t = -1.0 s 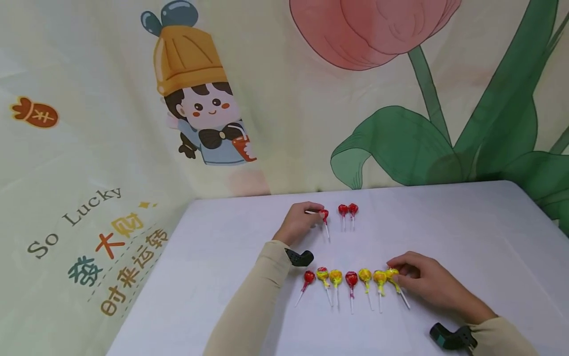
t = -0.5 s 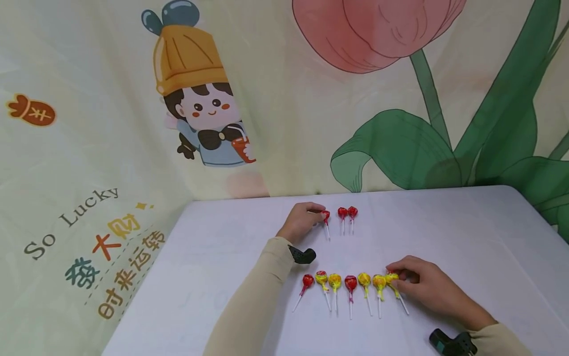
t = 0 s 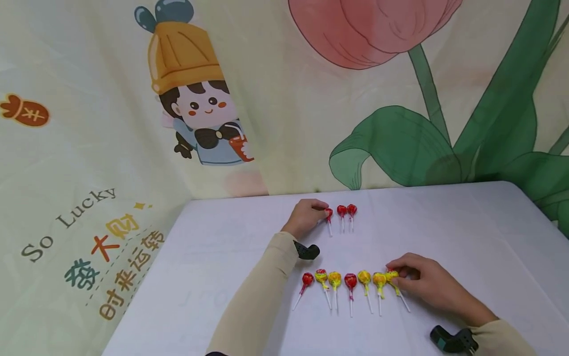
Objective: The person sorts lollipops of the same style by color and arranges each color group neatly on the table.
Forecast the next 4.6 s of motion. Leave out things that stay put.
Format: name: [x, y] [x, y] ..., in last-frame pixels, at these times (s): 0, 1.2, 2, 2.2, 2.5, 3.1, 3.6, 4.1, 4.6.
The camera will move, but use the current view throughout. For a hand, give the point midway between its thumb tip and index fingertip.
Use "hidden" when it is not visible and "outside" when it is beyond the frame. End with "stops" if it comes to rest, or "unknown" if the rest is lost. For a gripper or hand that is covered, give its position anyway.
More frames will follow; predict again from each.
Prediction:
left hand: [314, 210] [318, 208] [312, 206] [307, 207] [305, 210] [307, 222] [304, 236] [297, 252] [292, 263]

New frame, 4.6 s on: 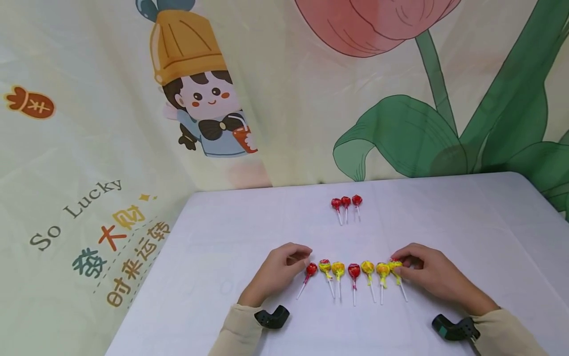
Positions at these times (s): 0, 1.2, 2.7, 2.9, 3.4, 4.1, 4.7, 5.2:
yellow lollipop: [397, 272] [401, 264] [403, 259] [401, 251] [390, 237] [379, 227] [366, 218] [360, 213]
left hand: [296, 254] [296, 265] stops
right hand: [374, 262] [380, 253] [383, 246] [379, 240] [371, 228] [360, 218] [349, 210] [345, 208]

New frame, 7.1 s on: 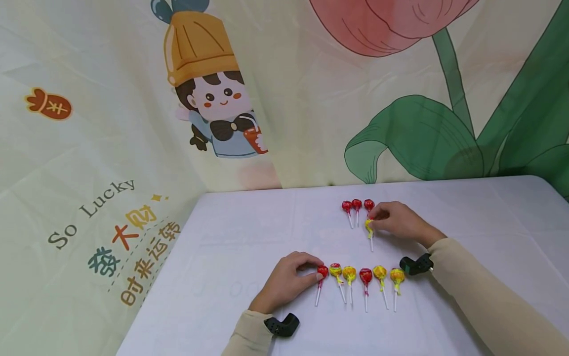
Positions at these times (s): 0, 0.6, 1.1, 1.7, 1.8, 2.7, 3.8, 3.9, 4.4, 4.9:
right hand: [353, 221] [354, 222] [352, 222] [345, 221] [344, 221] [344, 225] [353, 225] [353, 225] [356, 223] [366, 228]

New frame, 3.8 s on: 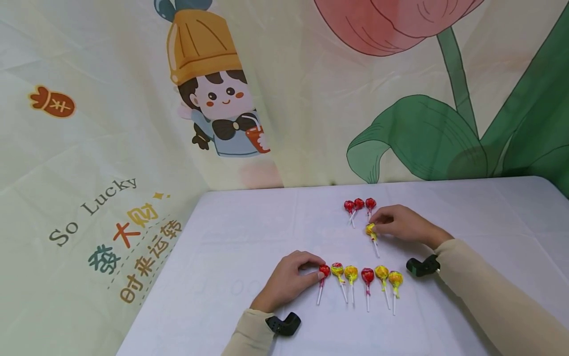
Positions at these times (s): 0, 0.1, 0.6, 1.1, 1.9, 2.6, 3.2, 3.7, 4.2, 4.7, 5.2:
red lollipop: [324, 275] [324, 275] [323, 274] [321, 266] [320, 253] [326, 231] [331, 224] [335, 216] [337, 209] stops
left hand: [309, 266] [309, 266] [309, 266] [305, 259] [305, 245] [311, 224] [315, 217] [319, 209] [321, 202] stops
right hand: [354, 226] [354, 225] [357, 224] [367, 229] [378, 252] [382, 268] [381, 269] [380, 271] stops

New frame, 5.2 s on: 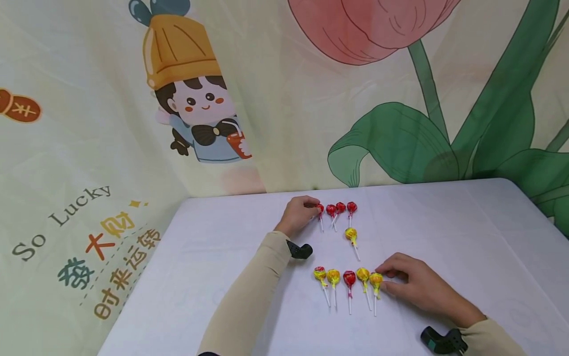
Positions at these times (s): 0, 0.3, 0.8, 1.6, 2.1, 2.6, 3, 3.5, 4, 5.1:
left hand: [305, 206] [306, 206] [306, 206] [308, 207] [308, 207] [305, 207] [299, 210] [298, 223] [298, 238] [304, 262]

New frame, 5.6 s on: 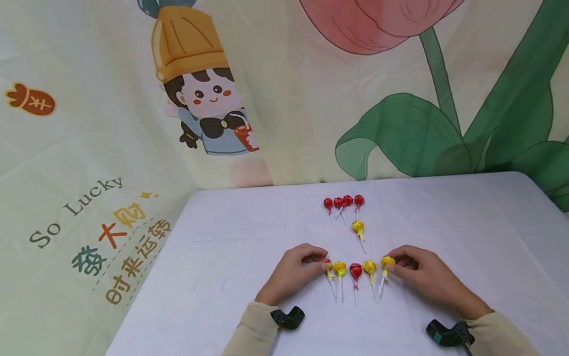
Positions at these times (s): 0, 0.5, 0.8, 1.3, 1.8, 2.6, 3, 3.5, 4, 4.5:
yellow lollipop: [387, 267] [388, 263] [388, 258] [386, 252] [385, 241] [381, 230] [378, 230] [373, 230] stops
right hand: [369, 260] [370, 256] [369, 252] [368, 245] [368, 234] [364, 225] [360, 224] [356, 225] stops

